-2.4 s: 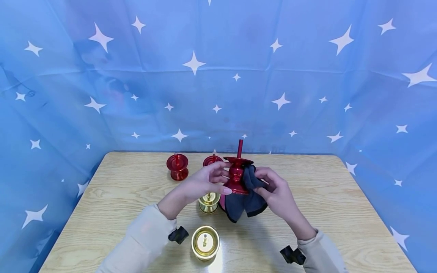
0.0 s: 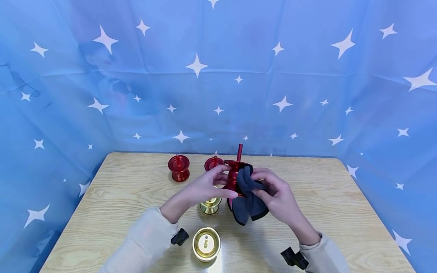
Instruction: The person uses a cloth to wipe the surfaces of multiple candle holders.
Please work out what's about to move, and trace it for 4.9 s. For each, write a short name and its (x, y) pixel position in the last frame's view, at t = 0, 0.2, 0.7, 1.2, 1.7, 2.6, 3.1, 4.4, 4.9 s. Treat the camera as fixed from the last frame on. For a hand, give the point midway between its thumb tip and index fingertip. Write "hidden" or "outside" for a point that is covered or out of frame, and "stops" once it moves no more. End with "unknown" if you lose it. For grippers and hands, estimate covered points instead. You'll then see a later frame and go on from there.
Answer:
red candle holder: (235, 174) (236, 174) (236, 175) (237, 174) (236, 180) (184, 175) (169, 194) (171, 198) (171, 198)
red candle holder: (179, 168) (179, 168) (179, 168) (179, 168) (179, 168) (179, 168) (179, 168) (178, 168) (164, 170)
gray and pink cloth: (249, 197) (250, 197) (248, 199) (250, 198) (250, 201) (258, 194) (260, 197) stops
left hand: (239, 180) (239, 180) (240, 181) (237, 179) (235, 167) (178, 169) (165, 188) (171, 168) (162, 166)
right hand: (258, 186) (259, 186) (260, 186) (261, 185) (261, 188) (273, 182) (277, 184) stops

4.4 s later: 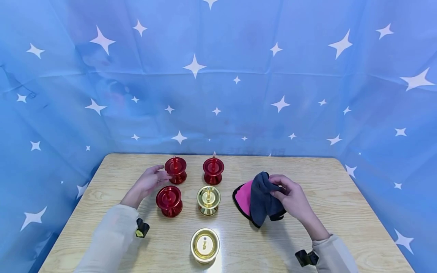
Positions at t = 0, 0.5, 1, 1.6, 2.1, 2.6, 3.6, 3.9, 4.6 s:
red candle holder: (175, 169) (161, 171) (183, 159) (225, 176) (229, 179) (233, 183) (233, 182) (231, 188) (231, 191)
gray and pink cloth: (259, 199) (258, 199) (258, 192) (246, 196) (244, 200) (248, 202) (258, 186) (251, 198) (247, 200)
left hand: (169, 169) (160, 167) (180, 156) (224, 171) (229, 177) (236, 181) (231, 176) (232, 178) (234, 180)
right hand: (275, 186) (274, 186) (271, 179) (256, 178) (246, 182) (246, 186) (260, 173) (248, 183) (245, 188)

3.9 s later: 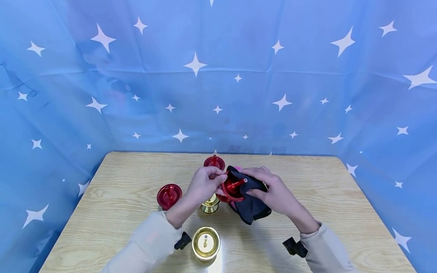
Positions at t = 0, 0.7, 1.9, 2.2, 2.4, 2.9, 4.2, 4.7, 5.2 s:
red candle holder: (232, 187) (232, 190) (233, 176) (235, 185) (236, 190) (232, 175) (233, 177) (233, 175) (237, 196)
gray and pink cloth: (252, 197) (248, 199) (247, 192) (247, 195) (251, 192) (239, 195) (240, 200) (239, 201) (251, 193)

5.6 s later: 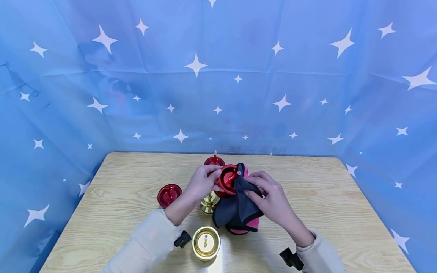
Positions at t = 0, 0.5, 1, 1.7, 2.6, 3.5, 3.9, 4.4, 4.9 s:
red candle holder: (229, 180) (236, 194) (223, 165) (237, 172) (238, 175) (236, 175) (241, 175) (236, 175) (240, 176)
gray and pink cloth: (241, 203) (249, 191) (251, 193) (246, 203) (249, 200) (251, 191) (246, 201) (250, 193) (250, 198)
left hand: (228, 170) (237, 180) (220, 157) (239, 174) (242, 181) (243, 182) (241, 181) (240, 182) (243, 180)
right hand: (250, 187) (252, 182) (262, 183) (258, 183) (260, 179) (256, 181) (260, 182) stops

